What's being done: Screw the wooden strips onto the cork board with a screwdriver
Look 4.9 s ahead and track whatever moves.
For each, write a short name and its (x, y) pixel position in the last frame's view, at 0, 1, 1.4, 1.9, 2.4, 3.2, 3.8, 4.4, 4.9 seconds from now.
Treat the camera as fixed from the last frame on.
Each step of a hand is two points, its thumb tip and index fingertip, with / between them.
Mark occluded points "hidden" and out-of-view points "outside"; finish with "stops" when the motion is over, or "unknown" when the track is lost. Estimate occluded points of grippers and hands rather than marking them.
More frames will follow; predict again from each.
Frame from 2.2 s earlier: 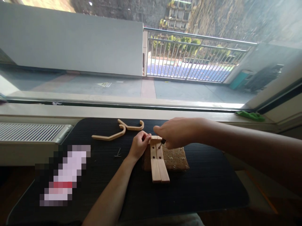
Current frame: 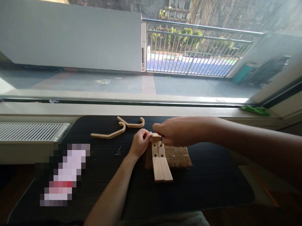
right hand: (161, 138)/(158, 143) (160, 136)/(158, 142) (163, 139)/(157, 137) (167, 137)/(158, 141) (167, 141)/(158, 138) (165, 141)/(161, 142) (164, 137)/(161, 138) (164, 136)/(164, 139) (166, 134)/(164, 138)

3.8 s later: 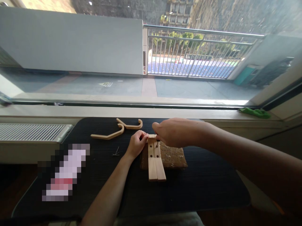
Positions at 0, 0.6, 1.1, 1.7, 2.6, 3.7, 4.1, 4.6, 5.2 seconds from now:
small black-handled screwdriver: (158, 141) (158, 142) (158, 141) (157, 141) (156, 138) (158, 133) stops
right hand: (158, 138)/(156, 139) (159, 137)/(158, 140) (161, 135)/(159, 138) (157, 138)/(157, 137) (155, 139)/(150, 138) (156, 133)/(148, 127) (161, 133)/(148, 127) (159, 135)/(147, 131) (158, 135)/(152, 131)

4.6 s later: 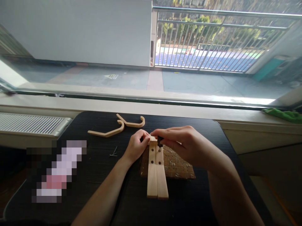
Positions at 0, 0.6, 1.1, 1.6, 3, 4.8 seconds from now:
left hand: (149, 135)/(148, 140) (149, 135)/(146, 141) (149, 135)/(147, 140) (149, 136)/(147, 140) (158, 146)/(157, 141) (147, 150)/(155, 130)
right hand: (162, 141)/(147, 135) (160, 140)/(154, 135) (156, 142)/(146, 132) (162, 144)/(144, 136) (172, 143)/(155, 139) (170, 140)/(154, 132)

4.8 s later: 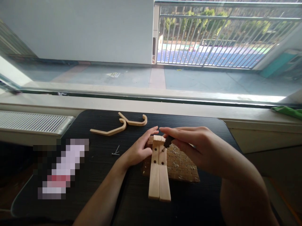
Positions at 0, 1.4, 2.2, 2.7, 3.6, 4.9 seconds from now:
left hand: (149, 149)/(157, 129) (144, 139)/(152, 132) (159, 142)/(161, 141) stops
right hand: (174, 140)/(157, 132) (176, 140)/(160, 132) (176, 140)/(158, 131) (174, 140)/(158, 132) (175, 146)/(158, 141) (183, 139)/(179, 145)

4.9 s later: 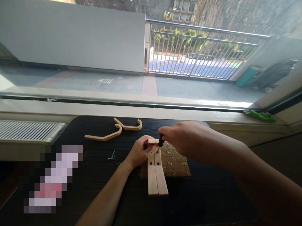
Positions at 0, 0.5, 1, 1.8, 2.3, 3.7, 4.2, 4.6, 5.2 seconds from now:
small black-handled screwdriver: (161, 141) (161, 142) (160, 143) (160, 144) (162, 142) (161, 144) (161, 143) (158, 147) (159, 147)
right hand: (175, 139)/(172, 144) (169, 139)/(171, 144) (167, 139)/(170, 144) (161, 139)/(169, 143) (165, 141)/(170, 142) (169, 143)/(175, 149) (160, 145)/(168, 148) (162, 144)/(166, 148) (157, 144)/(167, 145)

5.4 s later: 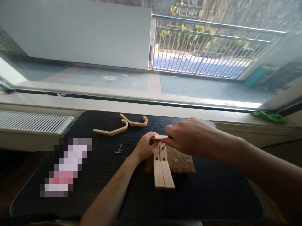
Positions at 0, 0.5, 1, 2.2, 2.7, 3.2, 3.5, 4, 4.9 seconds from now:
right hand: (164, 138)/(174, 139) (170, 138)/(174, 142) (169, 138)/(175, 141) (168, 141)/(164, 134) (166, 143)/(166, 142) (166, 141)/(169, 140) (169, 142)/(171, 141) (167, 140)/(164, 136) (165, 136)/(169, 135)

